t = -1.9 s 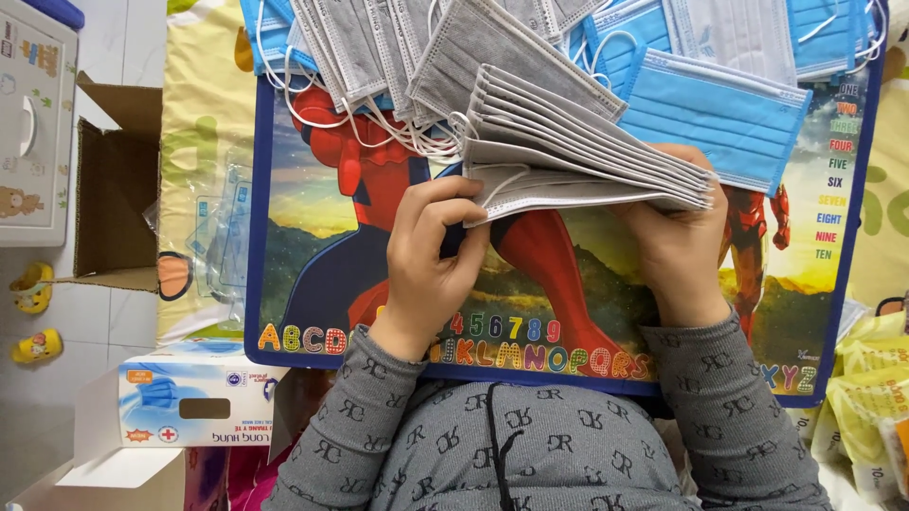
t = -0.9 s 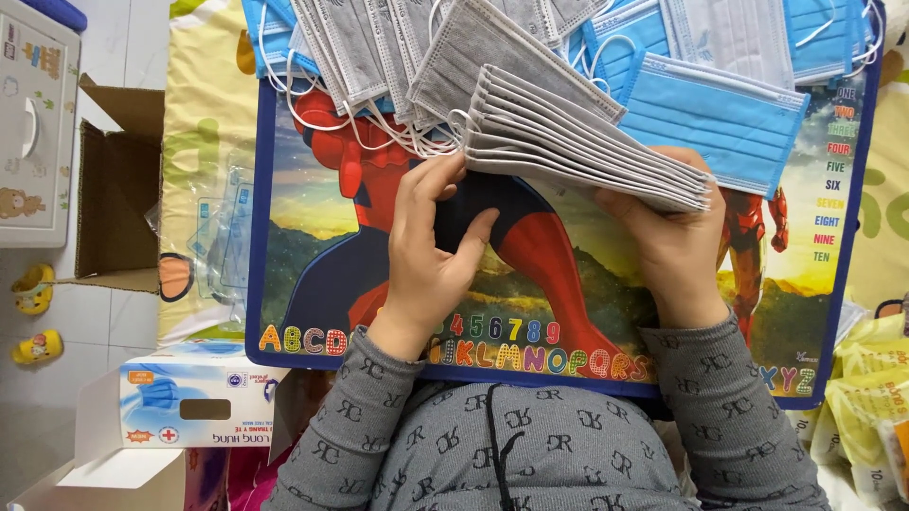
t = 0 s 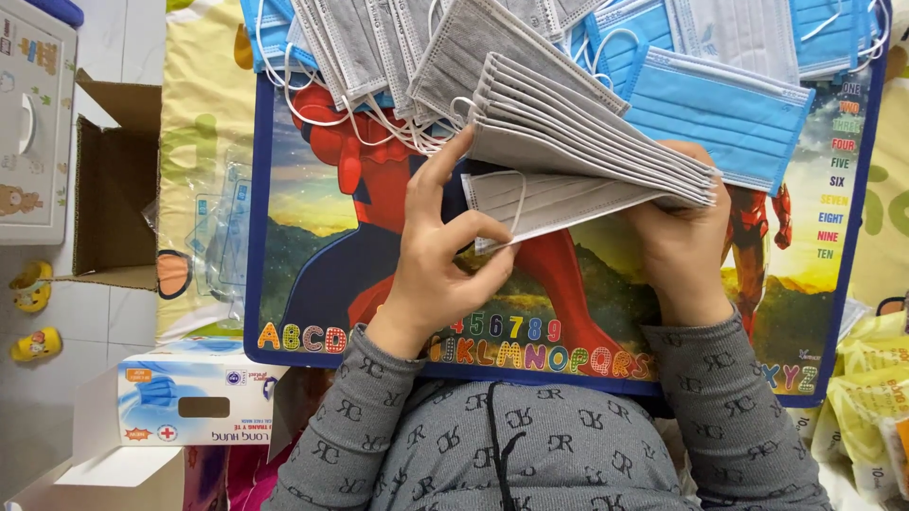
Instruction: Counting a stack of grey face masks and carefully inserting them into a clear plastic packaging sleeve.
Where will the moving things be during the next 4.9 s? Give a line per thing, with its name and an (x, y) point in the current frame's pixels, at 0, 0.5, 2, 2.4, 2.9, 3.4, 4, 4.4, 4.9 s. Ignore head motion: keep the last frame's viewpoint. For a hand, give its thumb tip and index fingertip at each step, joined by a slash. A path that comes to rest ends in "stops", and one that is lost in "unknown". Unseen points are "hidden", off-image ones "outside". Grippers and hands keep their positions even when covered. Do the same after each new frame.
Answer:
stack of grey face masks: (585, 153) (585, 154) (586, 155) (590, 152) (606, 162) (585, 168) (596, 149) (595, 137) (589, 152)
left hand: (513, 237)/(507, 240) (504, 225)/(486, 195) (518, 233)/(534, 229) (510, 222)/(496, 176) (518, 245)/(570, 245) (504, 217)/(504, 197) (494, 209)/(483, 190) (496, 206)/(477, 160) (505, 210)/(498, 187)
right hand: (614, 178)/(645, 155) (609, 184)/(643, 159) (611, 180)/(640, 155) (619, 181)/(649, 156) (635, 185)/(665, 124) (600, 202)/(635, 171) (617, 187)/(655, 160) (616, 178)/(653, 150) (609, 191)/(649, 161)

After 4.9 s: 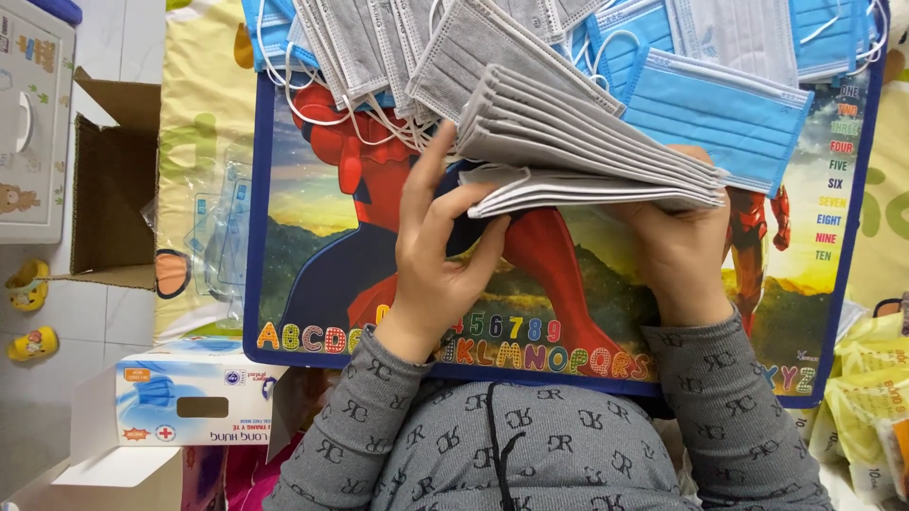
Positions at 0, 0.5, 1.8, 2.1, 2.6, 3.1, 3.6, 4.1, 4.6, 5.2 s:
stack of grey face masks: (589, 153) (590, 161) (585, 170) (584, 174) (592, 165) (583, 180) (578, 189) (582, 179) (577, 187) (585, 199)
left hand: (505, 210)/(499, 188) (509, 226)/(501, 196) (494, 219)/(453, 155) (498, 214)/(483, 211) (501, 216)/(494, 210) (500, 223)/(445, 148) (502, 223)/(474, 224) (484, 208)/(476, 173) (495, 218)/(432, 154) (522, 214)/(498, 160)
right hand: (609, 192)/(649, 162) (614, 188)/(650, 165) (608, 192)/(640, 165) (610, 192)/(641, 167) (614, 193)/(652, 164) (598, 197)/(635, 170) (597, 205)/(628, 173) (599, 202)/(632, 165) (598, 205)/(630, 172) (590, 217)/(632, 174)

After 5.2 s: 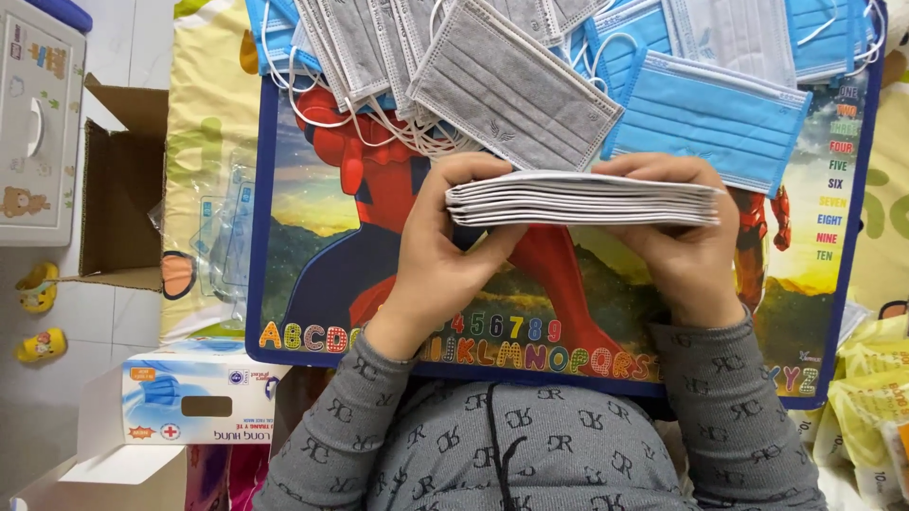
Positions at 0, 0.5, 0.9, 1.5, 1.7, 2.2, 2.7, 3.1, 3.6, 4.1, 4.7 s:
stack of grey face masks: (582, 200) (574, 191) (570, 196) (568, 199) (564, 208) (553, 202) (551, 202) (552, 203) (551, 205) (683, 140) (612, 216)
clear plastic packaging sleeve: (233, 230) (233, 230) (233, 230) (233, 230) (233, 230) (233, 230) (239, 218) (226, 232) (215, 229) (349, 164) (674, 70)
left hand: (520, 215)/(496, 161) (513, 225)/(503, 181) (507, 213)/(504, 178) (507, 220)/(487, 180) (500, 222)/(488, 190) (178, 154)/(137, 144) (259, 251)/(225, 244) (184, 230)/(198, 228) (200, 235)/(204, 238) (330, 217)/(310, 222) (545, 191)/(568, 150)
right hand: (588, 218)/(629, 175) (609, 217)/(696, 122) (593, 214)/(690, 114) (583, 230)/(616, 189) (579, 238)/(595, 191) (581, 229)/(588, 190) (578, 228)/(587, 191) (581, 234)/(584, 188) (580, 235)/(584, 187) (694, 206)/(679, 135) (670, 236)/(644, 168)

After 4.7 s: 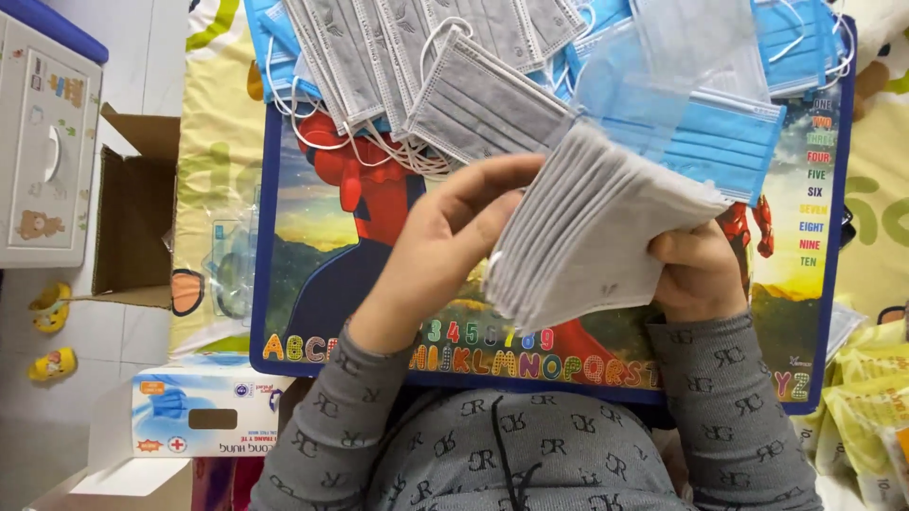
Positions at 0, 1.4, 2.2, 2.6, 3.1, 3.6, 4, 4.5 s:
stack of grey face masks: (596, 227) (658, 119) (642, 129) (649, 126) (613, 146) (601, 163) (545, 168) (562, 271)
clear plastic packaging sleeve: (639, 92) (424, 195) (374, 115) (391, 96) (415, 83) (393, 107) (378, 75) (513, 104)
left hand: (521, 207)/(544, 168) (530, 139)/(505, 156) (483, 126)/(474, 143) (509, 117)/(496, 132) (492, 145)/(478, 132) (485, 136)/(497, 130) (509, 124)/(495, 82) (572, 218)/(565, 168)
right hand: (650, 245)/(625, 181) (688, 159)/(680, 124) (674, 170)/(695, 121) (674, 171)/(714, 118) (642, 170)/(658, 138) (622, 174)/(641, 148) (591, 227)/(581, 188) (619, 196)/(610, 177)

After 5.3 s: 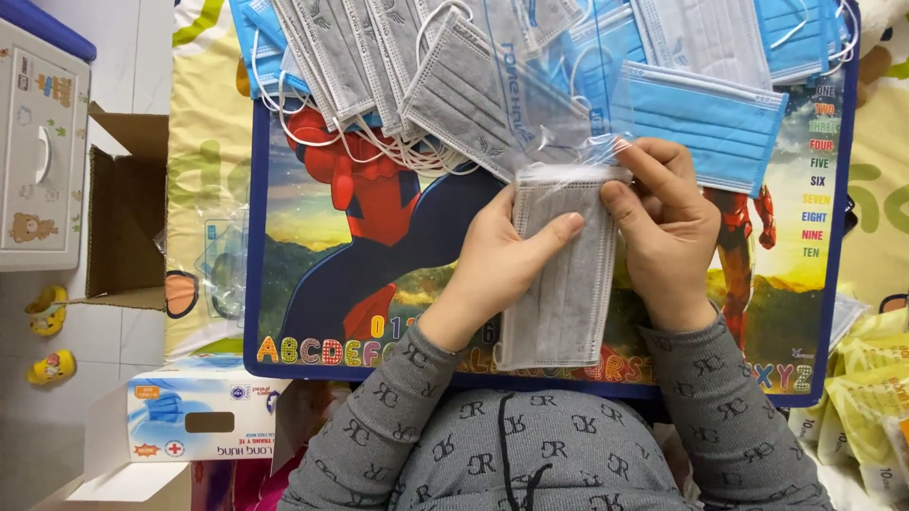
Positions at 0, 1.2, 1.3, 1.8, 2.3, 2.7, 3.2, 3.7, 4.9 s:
stack of grey face masks: (558, 265) (541, 223) (544, 223) (564, 210) (571, 204) (513, 163) (531, 129) (567, 103) (565, 89)
clear plastic packaging sleeve: (557, 88) (526, 75) (539, 75) (512, 80) (565, 83) (489, 81) (527, 81) (567, 103) (563, 100)
left hand: (585, 216)/(562, 191) (558, 180)/(550, 94) (561, 188)/(567, 103) (559, 177)/(557, 106) (559, 184)/(554, 119) (481, 139)/(468, 99) (526, 164)/(512, 130) (568, 210)/(553, 173) (548, 190)/(547, 188)
right hand: (602, 189)/(622, 143) (584, 214)/(577, 173) (585, 214)/(576, 173) (605, 195)/(606, 154) (617, 190)/(628, 147) (558, 232)/(555, 217) (568, 216)/(559, 202) (590, 190)/(580, 173) (599, 195)/(621, 193)

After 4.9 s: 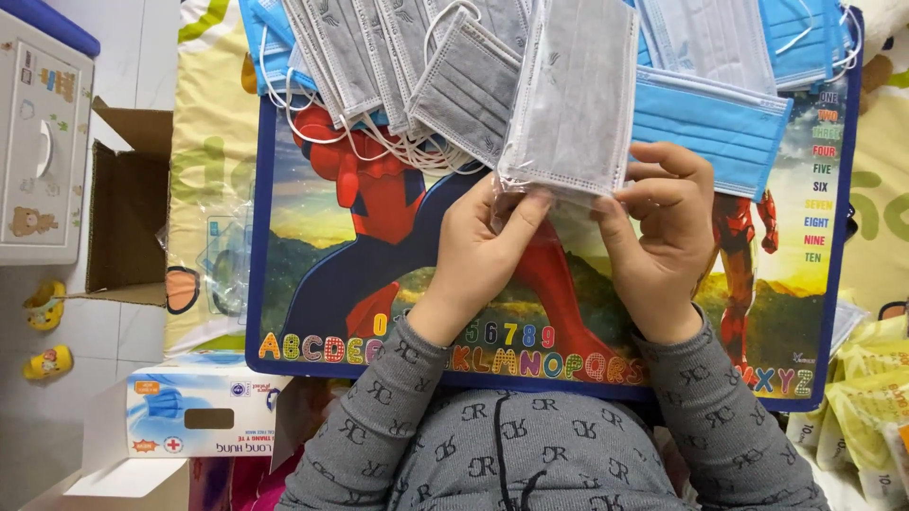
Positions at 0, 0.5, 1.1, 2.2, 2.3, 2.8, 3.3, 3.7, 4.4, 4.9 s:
stack of grey face masks: (571, 88) (578, 90) (575, 92) (574, 89) (574, 90) (575, 96) (577, 102) (572, 105) (585, 106) (590, 102)
clear plastic packaging sleeve: (568, 99) (575, 101) (573, 103) (572, 97) (571, 98) (572, 104) (575, 110) (570, 113) (581, 115) (585, 111)
left hand: (552, 189)/(551, 187) (543, 195)/(524, 183) (531, 189)/(512, 140) (542, 159)/(539, 108) (541, 156)/(548, 123) (562, 163)/(540, 132) (527, 170)/(520, 129) (514, 184)/(510, 156) (509, 178)/(515, 158) (507, 179)/(511, 143)
right hand: (603, 195)/(625, 193) (629, 192)/(631, 204) (587, 203)/(612, 189) (592, 118)/(599, 130) (590, 124)/(600, 140) (591, 129)/(608, 146) (549, 179)/(569, 182) (541, 188)/(547, 194) (541, 196)/(553, 206) (528, 203)/(533, 211)

